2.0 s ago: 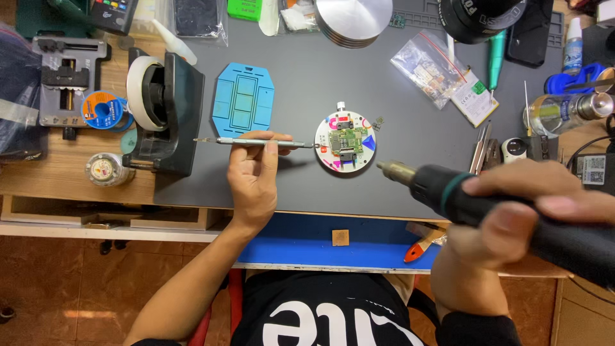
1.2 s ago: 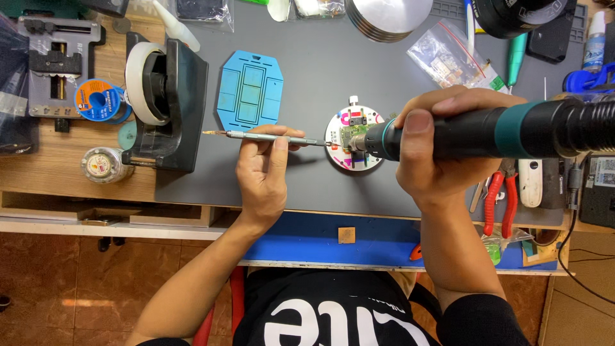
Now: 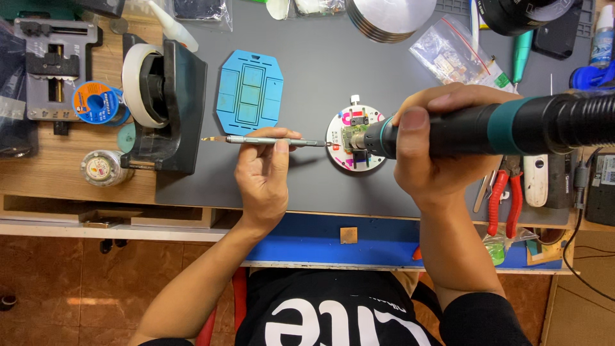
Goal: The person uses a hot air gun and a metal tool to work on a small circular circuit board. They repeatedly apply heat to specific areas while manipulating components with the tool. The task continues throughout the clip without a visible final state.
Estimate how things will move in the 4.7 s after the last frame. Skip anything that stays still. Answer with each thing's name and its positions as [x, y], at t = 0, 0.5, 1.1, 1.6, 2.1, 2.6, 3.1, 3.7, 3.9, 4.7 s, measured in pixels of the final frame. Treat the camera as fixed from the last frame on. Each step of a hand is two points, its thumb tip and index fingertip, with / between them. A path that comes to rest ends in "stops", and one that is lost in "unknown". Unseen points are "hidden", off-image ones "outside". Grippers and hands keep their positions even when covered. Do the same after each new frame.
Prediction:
black and teal hot air gun: [465, 131] [462, 129] [463, 129] [466, 129] [458, 132] [464, 131] [453, 134] [458, 131] [452, 132] [462, 129]
right hand: [416, 104]/[447, 101] [408, 104]/[443, 100] [412, 106]/[442, 101] [418, 106]/[446, 101] [407, 109]/[439, 105] [418, 104]/[448, 102] [406, 110]/[436, 108] [412, 109]/[440, 104] [407, 106]/[437, 104] [416, 105]/[444, 101]

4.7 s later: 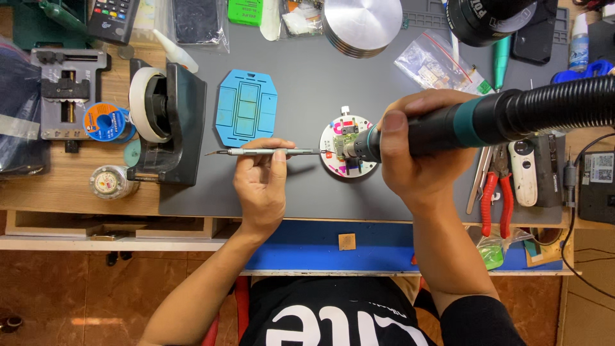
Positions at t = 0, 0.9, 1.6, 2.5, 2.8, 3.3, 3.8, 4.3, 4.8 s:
black and teal hot air gun: [436, 131] [427, 135] [428, 135] [430, 134] [420, 136] [426, 136] [433, 136] [430, 137] [425, 137]
right hand: [393, 111]/[418, 107] [384, 114]/[411, 110] [384, 117]/[410, 112] [386, 113]/[414, 111] [377, 117]/[407, 111] [384, 116]/[410, 111] [390, 116]/[417, 111] [387, 118]/[414, 112] [381, 118]/[411, 113]

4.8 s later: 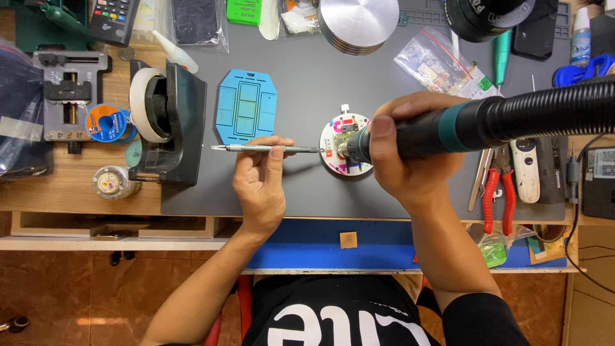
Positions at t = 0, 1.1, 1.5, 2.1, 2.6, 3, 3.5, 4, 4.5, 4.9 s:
left hand: [277, 149]/[279, 144] [276, 150]/[273, 131] [278, 151]/[273, 132] [278, 152]/[275, 136] [280, 152]/[277, 138] [283, 152]/[282, 139] stops

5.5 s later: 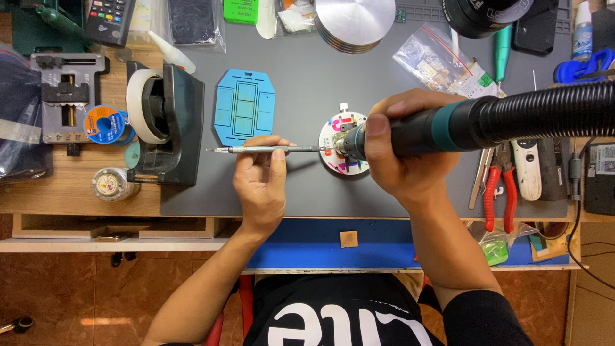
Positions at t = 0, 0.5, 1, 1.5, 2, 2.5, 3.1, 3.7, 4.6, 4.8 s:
black and teal hot air gun: [417, 133] [417, 130] [423, 125] [428, 125] [426, 127] [420, 131] [425, 127] [423, 130] [423, 125] [431, 123]
right hand: [374, 115]/[404, 108] [375, 112]/[401, 106] [379, 107]/[406, 101] [385, 106]/[410, 100] [384, 109]/[406, 104] [376, 113]/[403, 106] [382, 110]/[407, 104] [378, 111]/[405, 107] [378, 111]/[403, 103] [388, 106]/[409, 101]

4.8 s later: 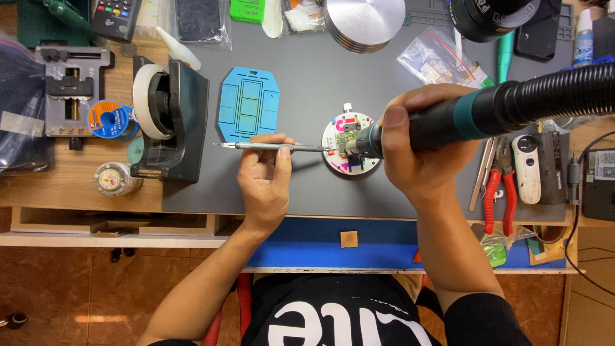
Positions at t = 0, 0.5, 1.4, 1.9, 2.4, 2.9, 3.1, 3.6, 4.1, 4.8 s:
black and teal hot air gun: [437, 124] [429, 124] [414, 99] [413, 101] [413, 106] [414, 106] [423, 106] [421, 107] [414, 107] [426, 103]
right hand: [394, 106]/[415, 102] [386, 108]/[408, 103] [378, 89]/[394, 83] [378, 91]/[394, 86] [378, 94]/[393, 91] [378, 93]/[395, 91] [385, 94]/[402, 89] [384, 96]/[400, 91] [378, 95]/[395, 90] [387, 92]/[403, 87]

